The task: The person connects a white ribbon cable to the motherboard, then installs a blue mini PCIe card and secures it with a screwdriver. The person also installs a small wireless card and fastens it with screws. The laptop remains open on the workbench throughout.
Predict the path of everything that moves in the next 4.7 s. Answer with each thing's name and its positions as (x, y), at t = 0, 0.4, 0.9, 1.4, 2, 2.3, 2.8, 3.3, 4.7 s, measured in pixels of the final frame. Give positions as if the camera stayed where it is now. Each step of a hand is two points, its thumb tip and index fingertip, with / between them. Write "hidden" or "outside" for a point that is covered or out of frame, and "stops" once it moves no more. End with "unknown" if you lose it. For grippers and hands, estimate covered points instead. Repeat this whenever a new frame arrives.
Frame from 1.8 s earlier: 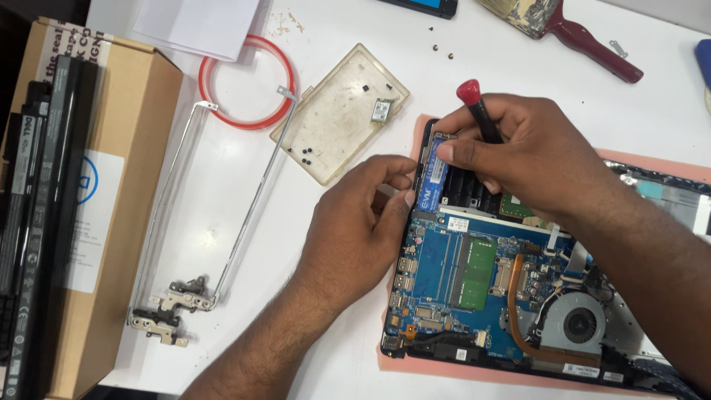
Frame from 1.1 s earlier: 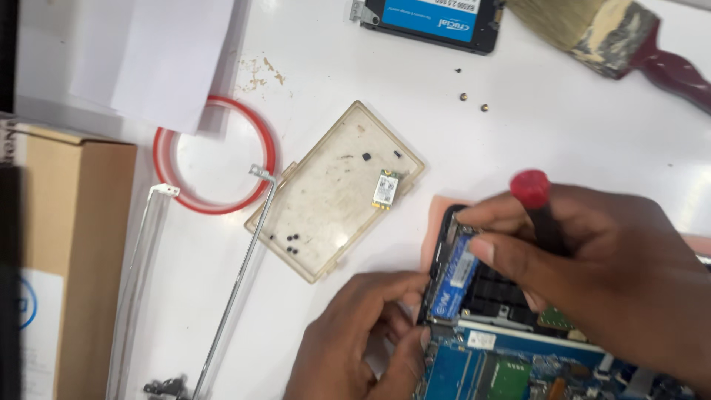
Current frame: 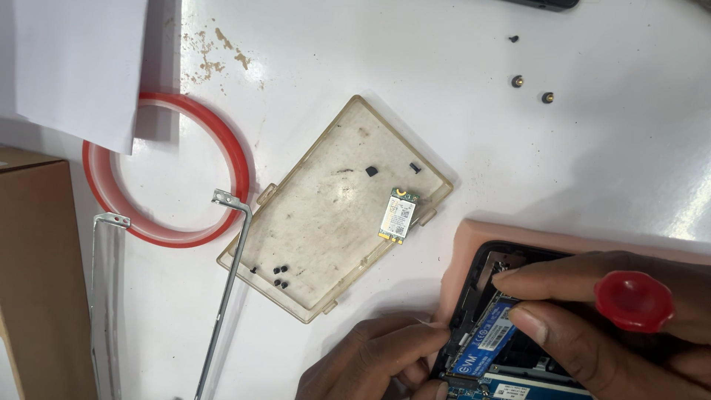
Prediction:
black screwdriver with red cap: (635, 308) (616, 328) (563, 340) (552, 268) outside outside (367, 208) (568, 332) hidden
blue M.2 SSD card: (487, 337) (483, 333) (479, 325) (486, 297) (496, 281) (498, 272) (488, 312) stops
tiny black screw: hidden hidden hidden hidden hidden hidden hidden (340, 285) outside
left hand: (446, 372)/(437, 330) (447, 372)/(438, 329) (448, 368)/(440, 322) (452, 367)/(481, 329) (443, 365)/(492, 299) (453, 346)/(498, 286) (242, 302)/(234, 284) (343, 275)/(357, 214) (450, 341)/(450, 315)
right hand: (529, 310)/(521, 284) (526, 315)/(511, 280) (526, 314)/(502, 276) (536, 291)/(538, 243) outside outside (354, 210)/(383, 146) unknown

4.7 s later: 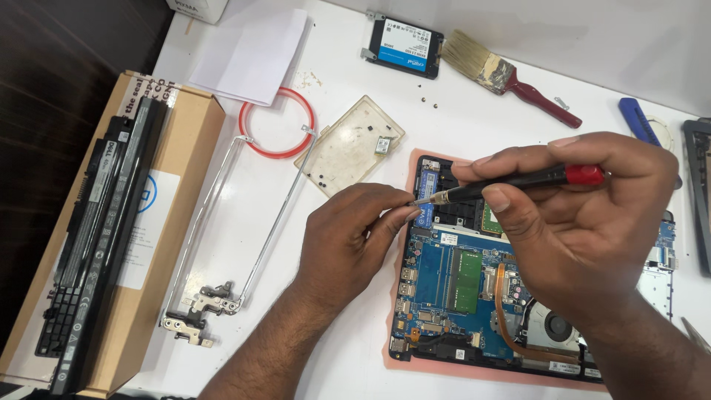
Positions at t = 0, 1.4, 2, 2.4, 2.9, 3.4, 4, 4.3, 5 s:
black screwdriver with red cap: (513, 183) (497, 143) (481, 138) (477, 139) (476, 139) (473, 136) (474, 138) (476, 135) (470, 135)
tiny black screw: (412, 203) (438, 165) (434, 168) stops
left hand: (411, 216)/(409, 201) (447, 251)/(424, 209) (448, 251)/(425, 208) (449, 251)/(425, 208) (448, 250)/(425, 207) (448, 248)/(425, 205) stops
right hand: (499, 186)/(551, 144) (479, 148)/(516, 93) (470, 151)/(485, 89) (464, 152)/(479, 93) (465, 158)/(478, 92) (453, 153)/(469, 86) (454, 154)/(474, 84) (456, 151)/(477, 86) (456, 150)/(466, 84)

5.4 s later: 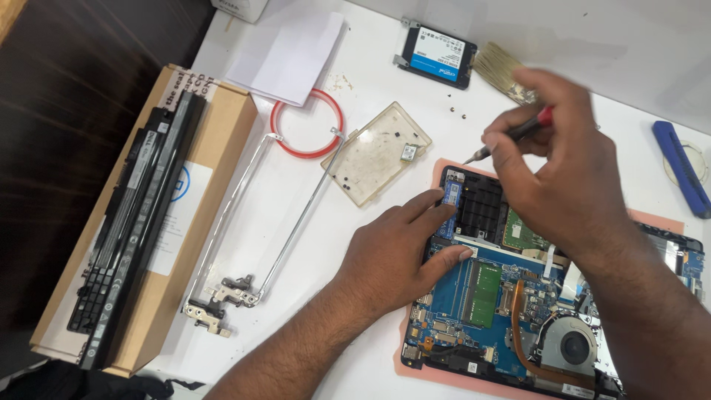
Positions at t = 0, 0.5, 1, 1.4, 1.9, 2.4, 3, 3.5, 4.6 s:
black screwdriver with red cap: (513, 133) (408, 153) (447, 116) (484, 113) (461, 154) (582, 174) (645, 274) (648, 285) (609, 320)
small wireless card: (409, 152) (407, 150) (405, 147) (393, 161) (404, 166) (511, 205) (637, 250) (642, 252) (580, 309)
left hand: (464, 258)/(444, 211) (442, 229)/(434, 214) (393, 184)/(373, 151) (384, 166)/(384, 160) (395, 171)/(392, 163) (402, 150)/(398, 143) (403, 166)/(399, 158) (426, 166)/(420, 158) (427, 186)/(423, 178)
right hand: (494, 139)/(519, 75) (432, 162)/(400, 148) (419, 144)/(408, 135) (441, 133)/(443, 134) (417, 176)/(419, 163) (540, 163)/(542, 142) (616, 258)/(636, 233) (616, 265)/(635, 248) (579, 323)/(582, 300)

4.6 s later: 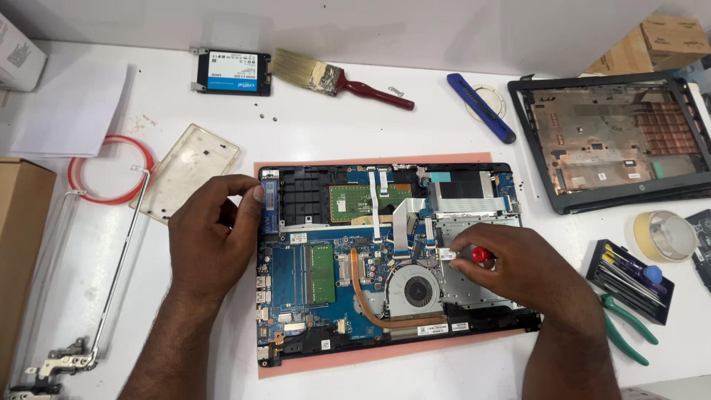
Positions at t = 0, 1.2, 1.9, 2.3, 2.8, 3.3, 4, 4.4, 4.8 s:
black screwdriver with red cap: (478, 254) (478, 283) (491, 272) (481, 260) (461, 261) stops
small wireless card: (447, 253) (457, 283) (460, 273) (446, 255) (432, 256) stops
right hand: (455, 266)/(456, 245) (456, 299)/(433, 260) (458, 289)/(447, 251) (454, 273)/(450, 247) (436, 273)/(436, 250) stops

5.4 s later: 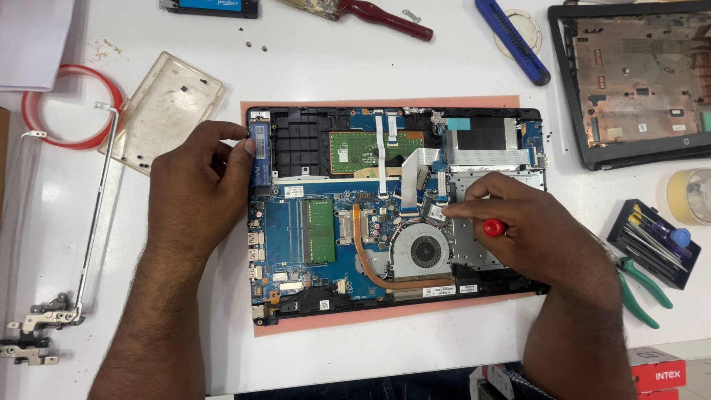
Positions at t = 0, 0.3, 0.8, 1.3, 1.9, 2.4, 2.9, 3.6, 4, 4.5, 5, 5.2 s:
black screwdriver with red cap: (493, 228) (500, 225) (563, 194) (654, 158) (619, 175) (551, 195) (552, 186) (554, 176) (467, 268) (467, 266) (461, 249) (465, 242)
tiny black screw: hidden hidden hidden hidden hidden hidden hidden hidden (359, 269) (362, 260) (364, 244) (368, 243)
left hand: (250, 145)/(242, 139) (249, 146)/(241, 140) (249, 146)/(243, 138) (246, 146)/(239, 137) (237, 148)/(232, 140) (128, 124)/(123, 110) (146, 160)/(138, 163) (258, 159)/(264, 137) (342, 259)/(365, 205) (355, 263)/(373, 214) (357, 251)/(371, 208) (366, 252)/(379, 207)
right hand: (475, 225)/(445, 209) (461, 232)/(454, 209) (514, 192)/(520, 184) (604, 154)/(609, 145) (583, 176)/(591, 148) (581, 170)/(565, 157) (581, 167)/(549, 158) (602, 187)/(578, 168) (496, 263)/(523, 250) (495, 269)/(522, 255) (466, 252)/(510, 219) (469, 247)/(511, 206)

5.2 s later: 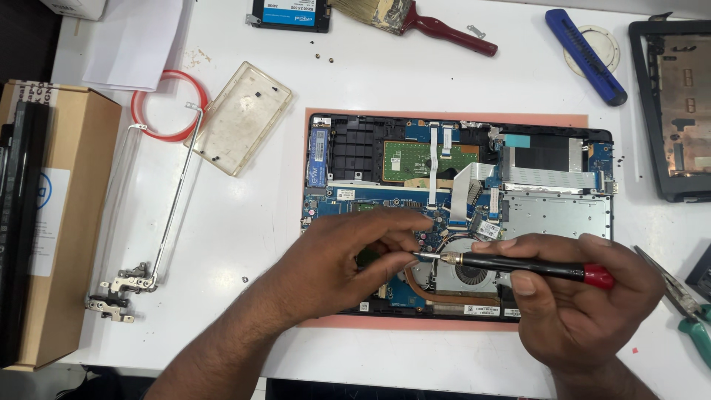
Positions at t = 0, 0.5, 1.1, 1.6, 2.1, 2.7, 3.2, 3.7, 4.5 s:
black screwdriver with red cap: (518, 264) (640, 244) (592, 229) (570, 232) (566, 227) (564, 232) (563, 231) (563, 226) (559, 231)
tiny black screw: (414, 253) (515, 238) (508, 234) (505, 235) stops
left hand: (411, 262)/(428, 219) (386, 231)/(386, 179) (460, 306)/(457, 242) (492, 324)/(482, 245) stops
right hand: (521, 270)/(574, 232) (634, 240)/outside (585, 224)/(658, 198) (565, 225)/(623, 189) (559, 219)/(612, 182) (538, 227)/(600, 186) (543, 229)/(602, 186) (537, 226)/(609, 181) (525, 226)/(586, 190)

